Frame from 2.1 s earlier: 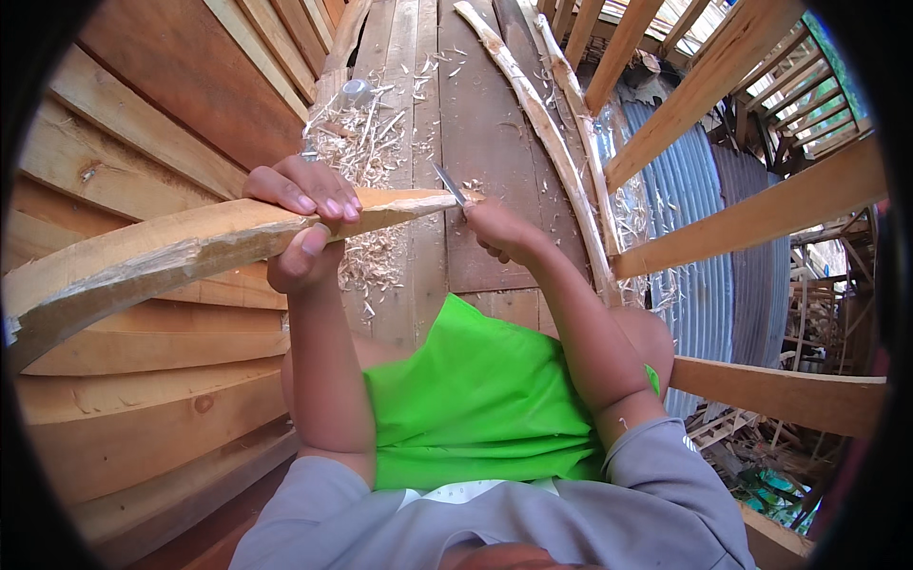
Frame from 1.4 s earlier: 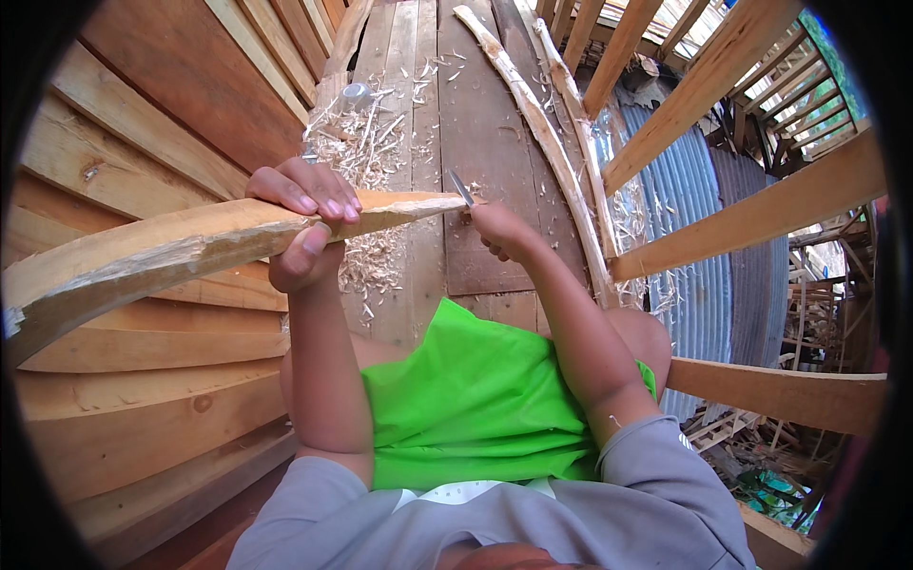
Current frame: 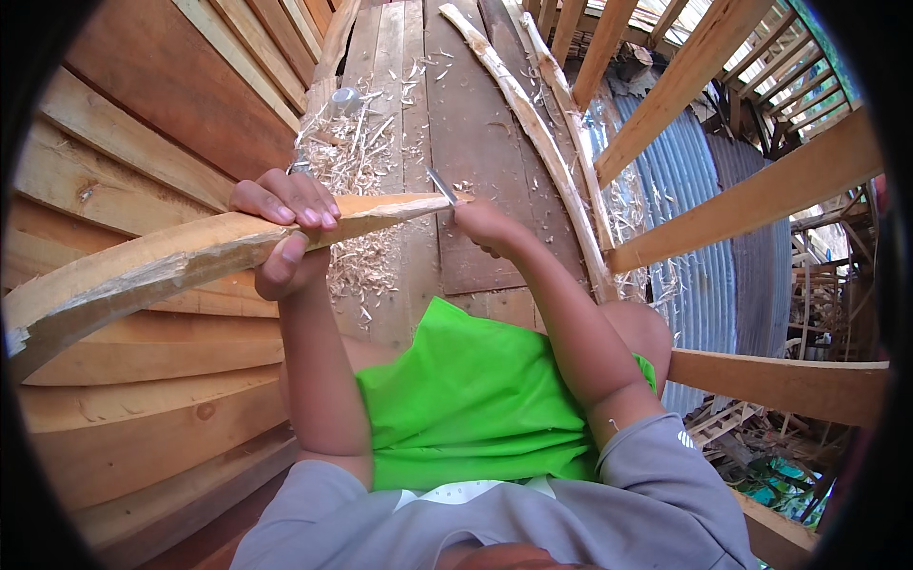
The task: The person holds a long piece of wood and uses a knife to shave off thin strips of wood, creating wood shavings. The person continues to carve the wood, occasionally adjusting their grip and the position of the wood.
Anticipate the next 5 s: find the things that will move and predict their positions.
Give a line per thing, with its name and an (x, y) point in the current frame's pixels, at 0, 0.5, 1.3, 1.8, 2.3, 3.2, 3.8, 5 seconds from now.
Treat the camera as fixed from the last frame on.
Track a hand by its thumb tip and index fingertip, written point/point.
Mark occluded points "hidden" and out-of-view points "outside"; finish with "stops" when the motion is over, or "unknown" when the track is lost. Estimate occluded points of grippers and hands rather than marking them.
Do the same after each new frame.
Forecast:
long carved wooden stick: (254, 239) (250, 238) (244, 237) (235, 238) (193, 219) (283, 123) (305, 86) (311, 65)
carving knife: (447, 191) (408, 183) (420, 186) (412, 182) (433, 174) (426, 163) (434, 169) (434, 158)
left hand: (292, 248)/(280, 218) (286, 231)/(273, 212) (278, 209)/(262, 205) (279, 209)/(262, 203) (293, 192)/(277, 191) (276, 374)/(280, 355) (332, 424)/(316, 396) (249, 402)/(247, 389)
right hand: (452, 210)/(457, 230) (433, 208)/(439, 231) (435, 207)/(437, 227) (425, 198)/(430, 228) (437, 199)/(449, 213) (417, 194)/(432, 191) (421, 193)/(434, 195) (425, 190)/(435, 186)

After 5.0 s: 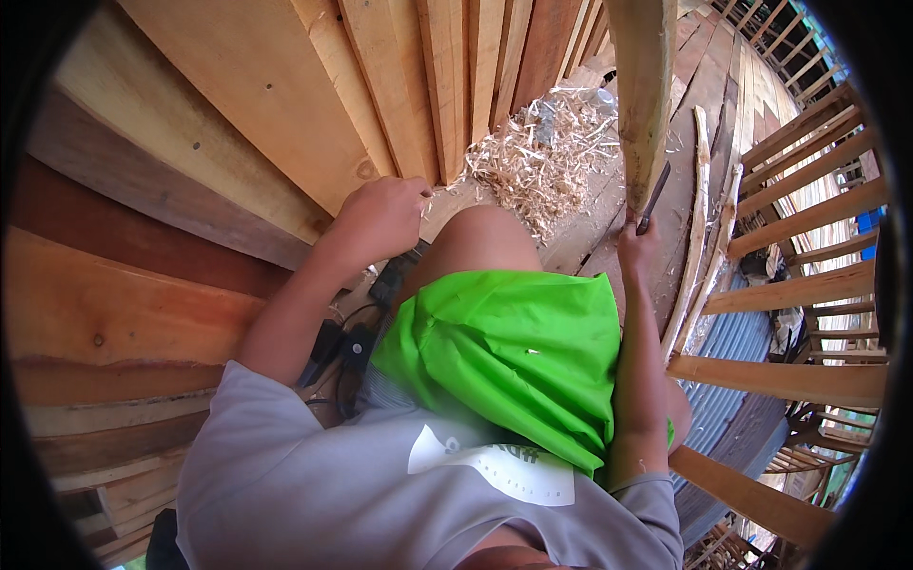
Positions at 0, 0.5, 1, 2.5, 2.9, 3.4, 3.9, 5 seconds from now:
long carved wooden stick: (645, 74) (701, 67) (722, 76) outside (518, 6) outside (578, 29) (623, 129)
carving knife: (652, 201) (651, 225) (652, 227) hidden (636, 207) (683, 262) (634, 223) (624, 225)
bright green cloth: (511, 356) (545, 372) (574, 389) (545, 369) stops
left hand: (428, 202)/(426, 193) (498, 354)/(508, 318) (530, 387)/(533, 370) (830, 323)/(859, 315) (650, 108)/(566, 39) (672, 160)/(663, 137) (659, 147)/(642, 125) (652, 157)/(644, 140)
right hand: (631, 212)/(633, 216) (635, 212)/(638, 220) (637, 214)/(642, 219) (625, 215)/(631, 208) (617, 221)/(631, 207) (674, 262)/(671, 267) (636, 237)/(622, 248) (632, 243)/(612, 260)

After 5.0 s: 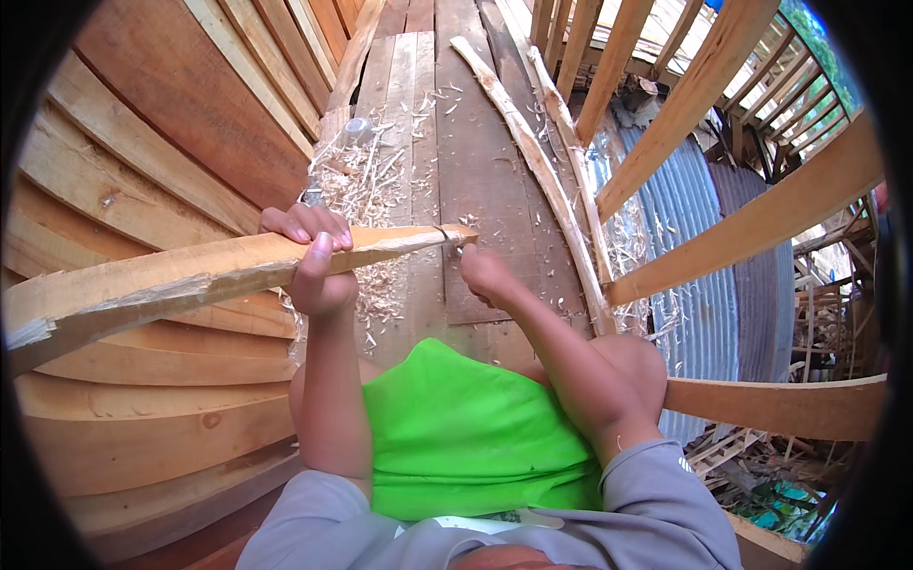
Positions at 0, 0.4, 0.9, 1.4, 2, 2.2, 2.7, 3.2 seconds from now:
carving knife: (447, 237) (458, 235) (442, 237) (424, 235) (469, 229) (461, 229) (458, 225) (471, 215)
right hand: (467, 246)/(465, 276) (474, 251)/(470, 281) (464, 251)/(458, 283) (456, 241)/(455, 269) (480, 235)/(478, 259) (486, 235)/(485, 258) (488, 228)/(499, 252) (485, 226)/(482, 243)

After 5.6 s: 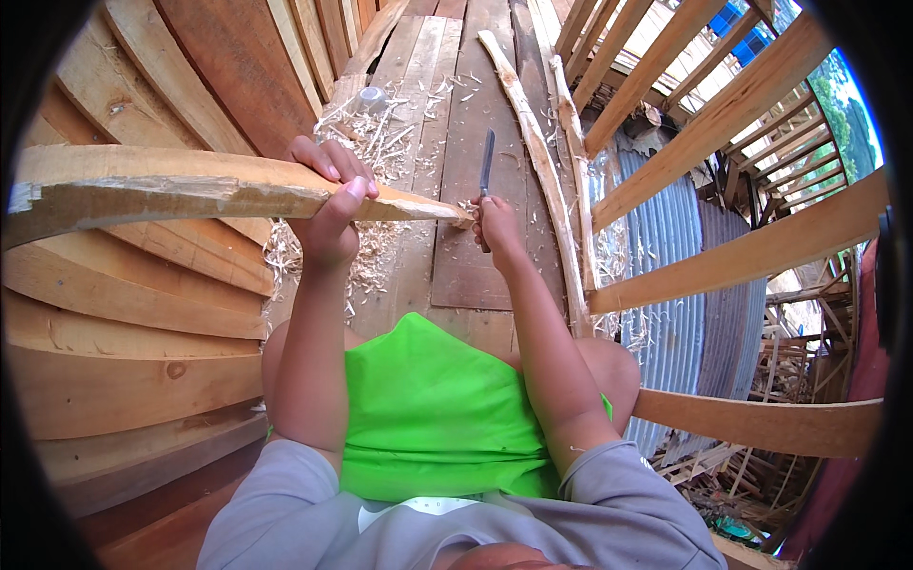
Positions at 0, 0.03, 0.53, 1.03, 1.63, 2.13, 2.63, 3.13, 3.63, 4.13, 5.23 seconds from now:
long carved wooden stick: (271, 188) (270, 189) (276, 192) (280, 189) (198, 175) (187, 128) (171, 158) (242, 178) (259, 179) (275, 183) (211, 143)
carving knife: (485, 174) (481, 176) (421, 200) (436, 195) (429, 200) (448, 206) (430, 208) (442, 213) (440, 209) (445, 210) (446, 193)
left hand: (359, 183)/(329, 172) (358, 183)/(328, 172) (355, 190)/(325, 175) (353, 191)/(323, 175) (343, 178)/(318, 171) (350, 163)/(327, 158) (343, 177)/(319, 166) (359, 186)/(329, 172) (358, 187)/(330, 171) (357, 187)/(331, 171) (378, 182)/(345, 168)
right hand: (479, 191)/(475, 206) (478, 192)/(473, 208) (451, 216)/(447, 250) (451, 212)/(449, 233) (444, 215)/(436, 237) (449, 220)/(446, 243) (441, 222)/(442, 238) (447, 230)/(450, 228) (443, 233)/(442, 236) (445, 227)/(439, 250) (454, 224)/(458, 227)

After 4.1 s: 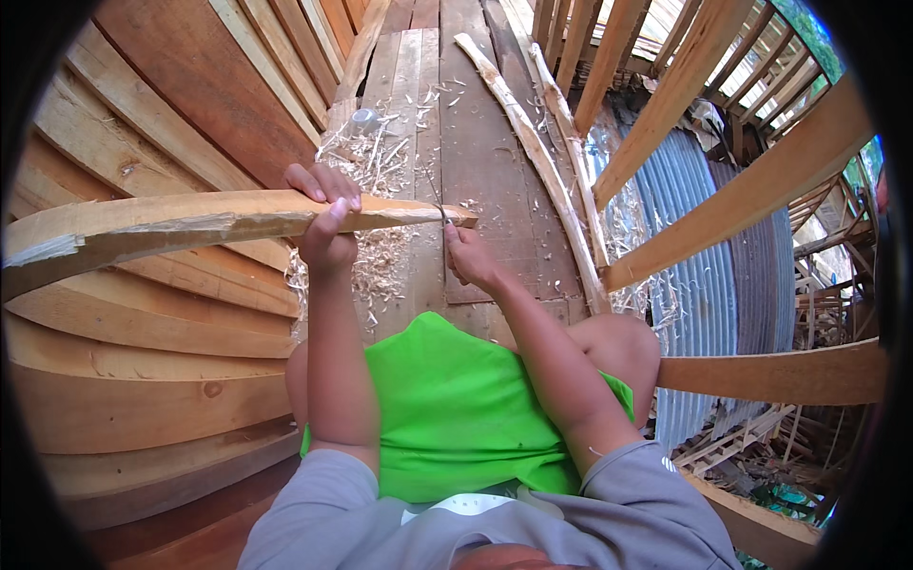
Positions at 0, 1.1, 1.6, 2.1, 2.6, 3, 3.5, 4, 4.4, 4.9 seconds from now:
long carved wooden stick: (268, 214) (211, 190) (256, 227) (278, 217) (281, 210) (289, 220) (281, 214) (281, 217) stops
carving knife: (442, 212) (440, 196) (412, 218) (418, 215) (449, 210) (415, 205) (433, 210) (444, 211) (445, 216) (454, 215)
left hand: (338, 204)/(314, 195) (358, 196)/(328, 190) (328, 207)/(307, 201) (329, 204)/(309, 198) (328, 202)/(309, 197) (327, 209)/(311, 202) (327, 198)/(307, 194) (330, 200)/(311, 194) stops
right hand: (445, 228)/(445, 251) (452, 224)/(458, 226) (436, 216)/(436, 239) (443, 217)/(442, 241) (457, 217)/(455, 242) (437, 213)/(437, 240) (453, 211)/(451, 235) (464, 218)/(461, 247) (469, 224)/(466, 249) (470, 220)/(470, 249)

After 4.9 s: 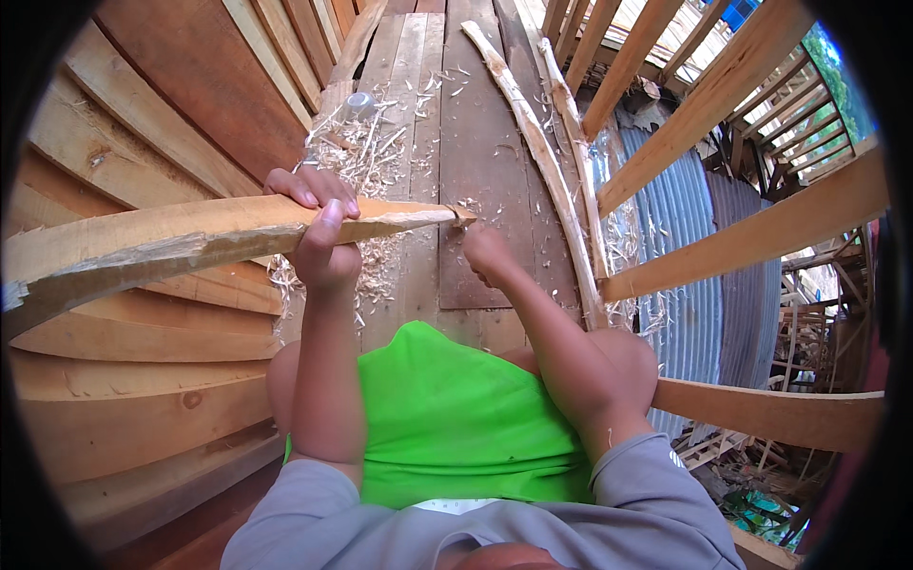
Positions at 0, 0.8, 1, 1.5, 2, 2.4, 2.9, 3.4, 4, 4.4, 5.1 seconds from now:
long carved wooden stick: (264, 225) (273, 224) (273, 218) (274, 213) (268, 218) (273, 217) (267, 224) (265, 225) (286, 215) (288, 212) (275, 222)
carving knife: (455, 214) (452, 213) (437, 206) (448, 206) (450, 209) (456, 211) (446, 211) (433, 212) (467, 211) (467, 211) (432, 210)
left hand: (333, 207)/(307, 198) (327, 191)/(301, 194) (323, 177)/(306, 188) (322, 175)/(304, 186) (325, 180)/(302, 193) (331, 185)/(305, 189) (319, 183)/(298, 194) (319, 187)/(297, 194) (340, 205)/(314, 195) (343, 203)/(318, 194) (324, 194)/(301, 195)
right hand: (472, 222)/(469, 251) (468, 219)/(460, 250) (455, 212)/(449, 237) (463, 209)/(457, 238) (468, 215)/(463, 247) (473, 213)/(468, 247) (462, 211)/(459, 248) (456, 211)/(450, 243) (475, 215)/(473, 245) (475, 215)/(474, 244) (451, 213)/(451, 244)

